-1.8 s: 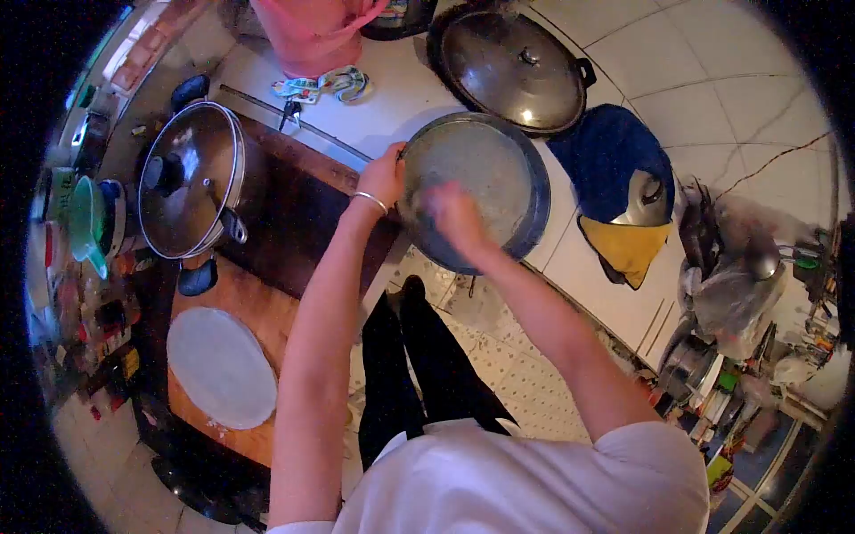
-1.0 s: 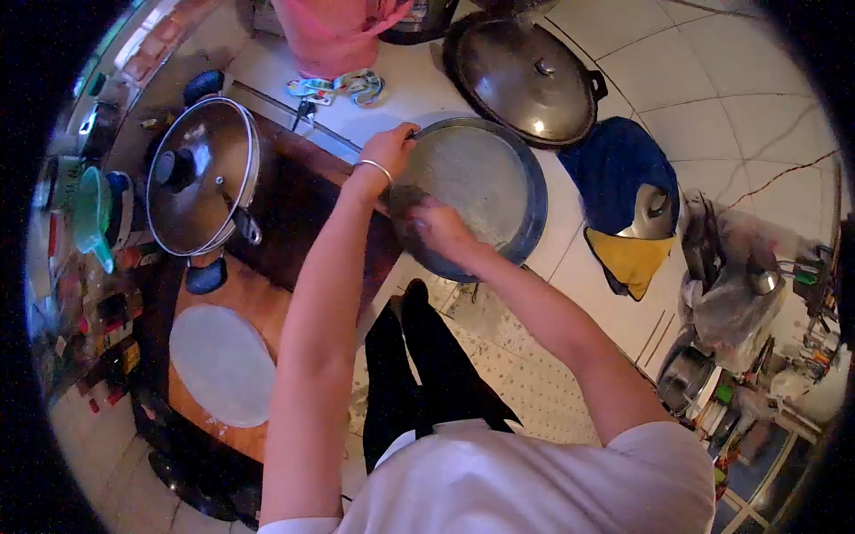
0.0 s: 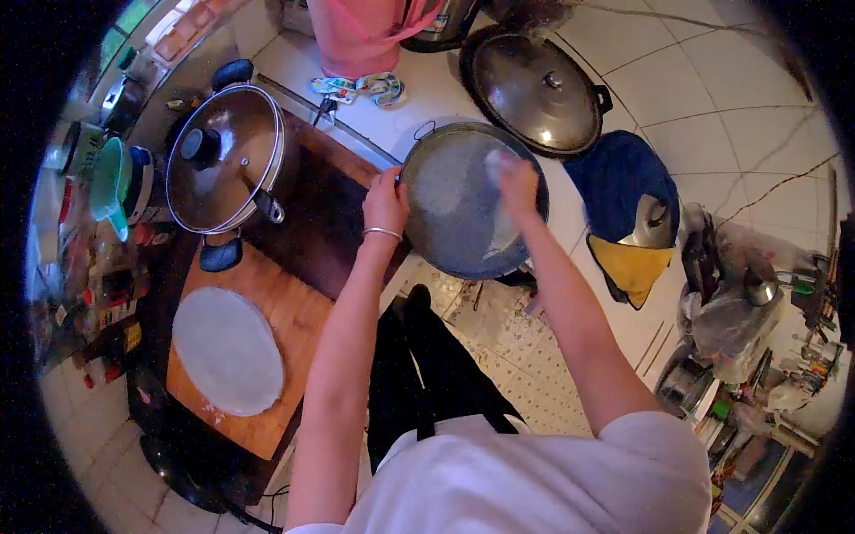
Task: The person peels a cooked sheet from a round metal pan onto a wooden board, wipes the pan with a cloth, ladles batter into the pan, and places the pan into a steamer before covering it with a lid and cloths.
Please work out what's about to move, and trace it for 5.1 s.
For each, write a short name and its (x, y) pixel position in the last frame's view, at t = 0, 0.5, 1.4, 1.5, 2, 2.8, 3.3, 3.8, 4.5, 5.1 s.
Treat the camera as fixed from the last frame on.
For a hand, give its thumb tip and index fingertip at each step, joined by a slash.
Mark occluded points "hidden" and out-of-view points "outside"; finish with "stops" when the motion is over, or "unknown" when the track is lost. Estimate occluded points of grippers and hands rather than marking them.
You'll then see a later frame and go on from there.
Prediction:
round metal pan: (473, 199) (473, 192) (470, 188) (470, 187) (469, 186) (469, 192) (463, 235) (464, 212) (468, 198) (470, 195)
small white wiping cloth: (498, 163) (492, 143) (430, 143) (407, 179) (432, 235) (441, 248) (466, 227) (486, 174) (447, 149) (450, 246)
left hand: (401, 184)/(399, 169) (405, 202)/(396, 180) (396, 182)/(395, 166) (396, 177)/(395, 162) (394, 170)/(394, 159) (397, 167)/(398, 153) (485, 277)/(466, 261) (466, 300)/(469, 277) (420, 249)/(395, 228) (407, 220)/(384, 199)
right hand: (484, 171)/(480, 161) (493, 142)/(495, 139) (434, 146)/(426, 143) (418, 188)/(412, 183) (429, 229)/(424, 224) (441, 247)/(437, 244) (468, 229)/(461, 219) (488, 175)/(486, 165) (462, 154)/(448, 140) (460, 251)/(460, 242)

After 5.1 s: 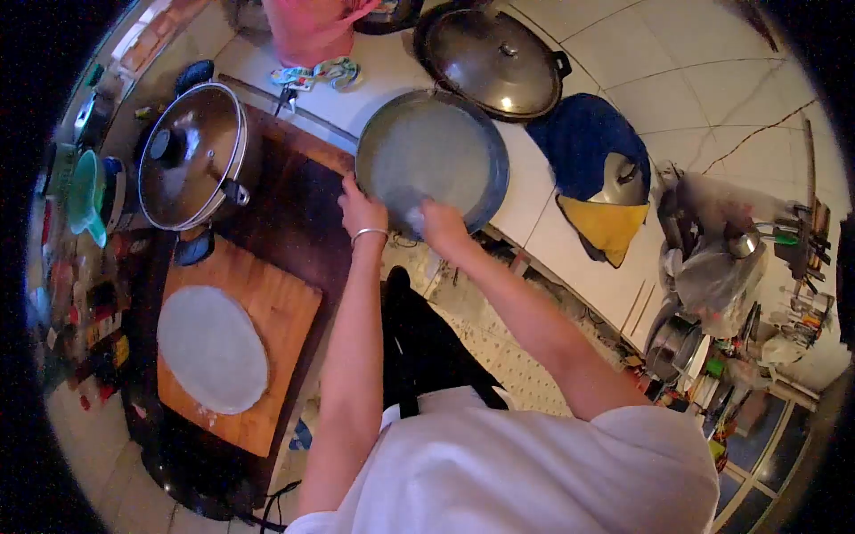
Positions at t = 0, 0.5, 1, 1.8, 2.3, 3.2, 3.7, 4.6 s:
small white wiping cloth: (417, 216) (399, 216) (456, 230) (395, 191) (387, 187) (411, 187) (457, 147) (398, 133)
right hand: (427, 220)/(427, 211) (407, 219)/(406, 216) (460, 226)/(455, 224) (395, 186)/(388, 180) (387, 184)/(382, 176) (412, 181)/(402, 177) (449, 145)/(447, 134) (400, 127)/(397, 114)

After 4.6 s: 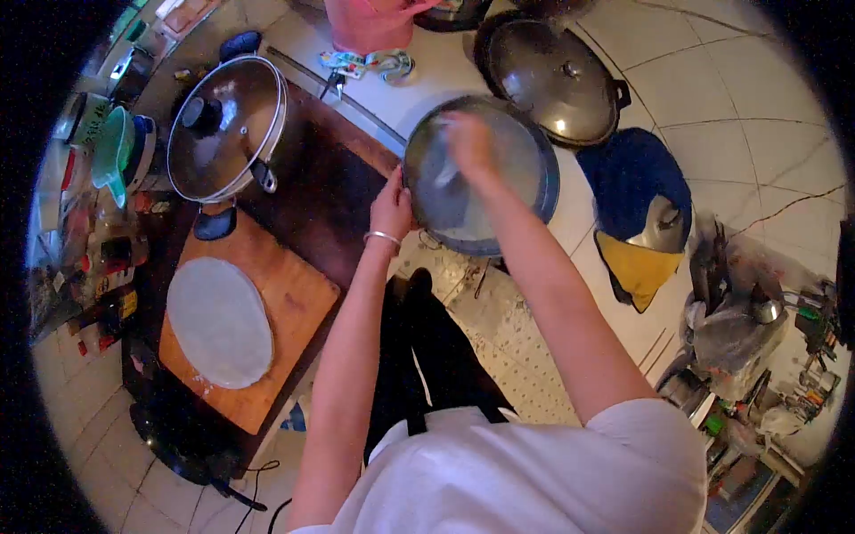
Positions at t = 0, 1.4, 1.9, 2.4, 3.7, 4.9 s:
small white wiping cloth: (445, 139) (463, 243) (462, 198) (419, 176) (442, 183) (468, 250)
left hand: (406, 192)/(399, 170) (402, 188)/(396, 164) (402, 178)/(398, 156) (400, 177)/(395, 155) (396, 145)/(399, 127) (402, 147)/(401, 136)
right hand: (448, 133)/(447, 119) (465, 238)/(452, 238) (475, 215)/(466, 211) (416, 184)/(406, 181) (452, 183)/(442, 178) (465, 240)/(454, 239)

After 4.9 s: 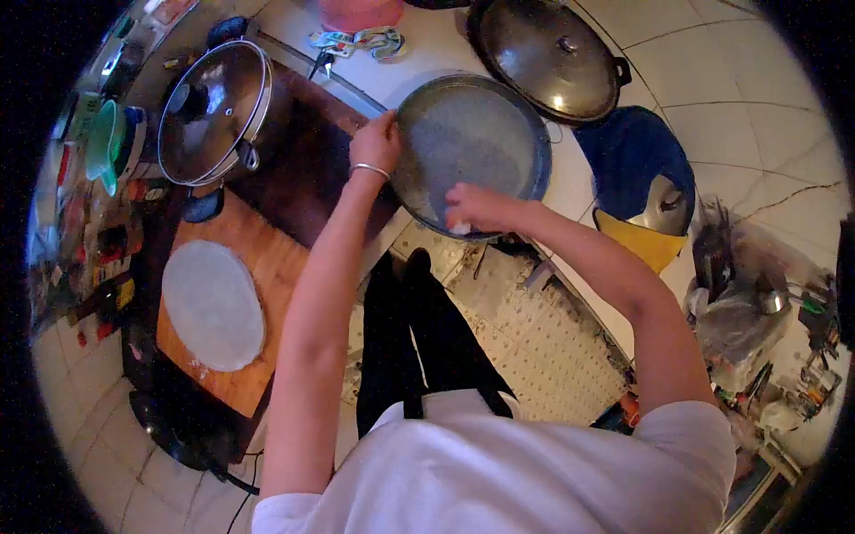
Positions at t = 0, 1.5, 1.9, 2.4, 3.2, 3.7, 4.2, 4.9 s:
small white wiping cloth: (460, 226) (521, 171) (546, 194) (553, 223) (526, 229) (448, 241) (504, 232) (503, 233)
left hand: (390, 122)/(389, 112) (455, 204)/(474, 194) (477, 213)/(481, 212) (498, 200)/(498, 195) (513, 239)/(514, 218) (265, 304)/(260, 295) (182, 368)/(178, 365) (230, 337)/(222, 330)
right hand: (456, 216)/(445, 215) (525, 169)/(514, 149) (558, 187)/(549, 169) (572, 218)/(559, 207) (536, 227)/(536, 196) (462, 240)/(451, 212) (509, 222)/(502, 217) (511, 226)/(505, 220)

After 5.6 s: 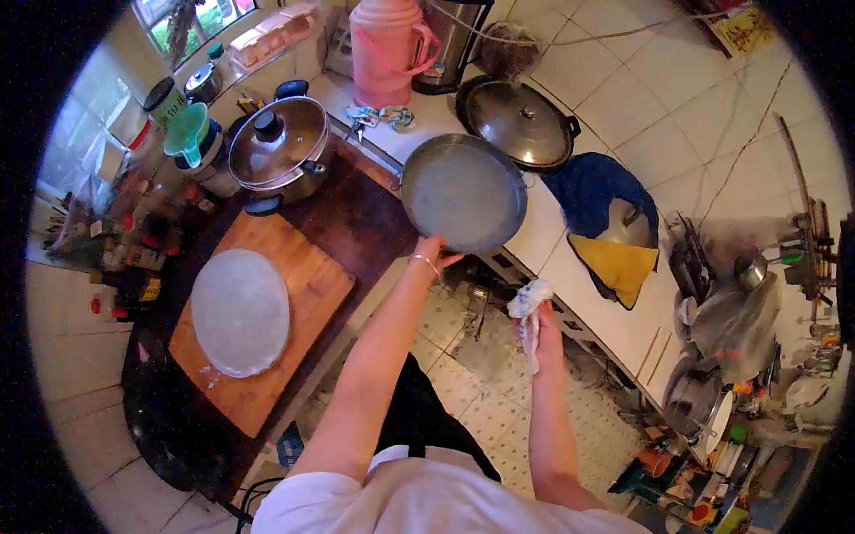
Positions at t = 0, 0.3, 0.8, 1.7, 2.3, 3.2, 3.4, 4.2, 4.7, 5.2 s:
round metal pan: (464, 194) (463, 174) (271, 216) hidden (109, 502) (120, 394) (122, 387) (135, 370) (162, 345) (157, 350)
small white wiping cloth: (529, 307) (570, 291) (517, 260) (190, 381) (186, 394) (119, 376) (151, 331) (210, 309) (132, 333) (169, 310)
left hand: (445, 240)/(441, 232) (434, 262)/(428, 240) (292, 377)/(265, 339) (139, 531)/(130, 512) (145, 527)/(142, 518) (168, 457)/(155, 438) (174, 456)/(160, 435) (189, 456)/(180, 436) (205, 442)/(192, 422) (205, 437)/(204, 431)
right hand: (542, 302)/(536, 294) (590, 296)/(588, 276) (542, 292)/(527, 266) (159, 415)/(142, 399) (154, 418)/(146, 413) (107, 418)/(102, 418) (129, 385)/(122, 385) (185, 370)/(173, 362) (118, 391)/(106, 391) (144, 367)/(133, 363)

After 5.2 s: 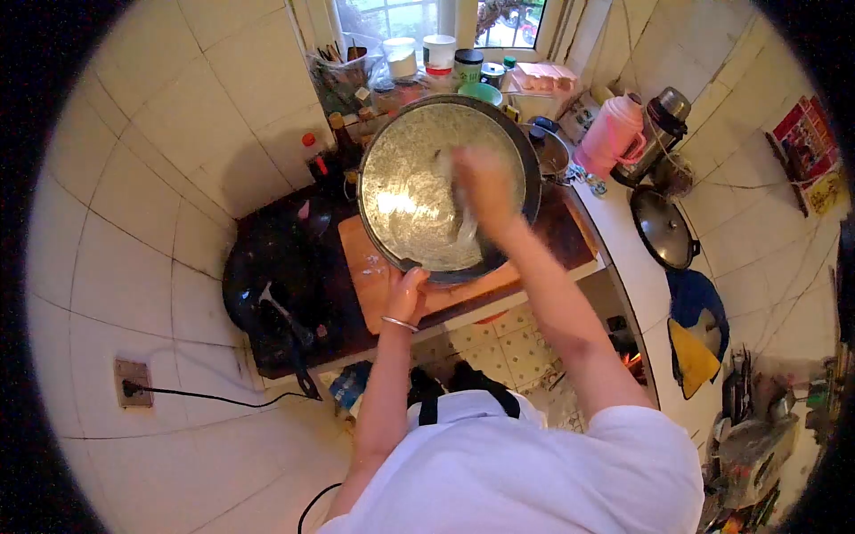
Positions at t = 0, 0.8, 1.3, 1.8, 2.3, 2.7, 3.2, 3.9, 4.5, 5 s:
round metal pan: (449, 188) (421, 211) (316, 229) (287, 227) (666, 361) (671, 523) (674, 531) (720, 494) (711, 504) (703, 517)
small white wiping cloth: (456, 180) (423, 286) (428, 215) (380, 231) (380, 231) hidden hidden hidden hidden hidden
metal ladle: hidden hidden hidden hidden (687, 525) (687, 525) (687, 525) (686, 526) (684, 533) outside
left hand: (421, 270)/(422, 266) (412, 286)/(412, 282) (334, 297)/(303, 292) (307, 296)/(276, 282) (615, 397)/(620, 387) (678, 493)/(672, 484) (665, 518)/(661, 511) (693, 520)/(692, 519) (695, 526)/(694, 523) outside/(678, 529)
right hand: (461, 181)/(455, 173) (431, 275)/(423, 269) (432, 208)/(432, 197) (406, 233)/(410, 213) (663, 418)/(645, 428) outside outside outside outside outside

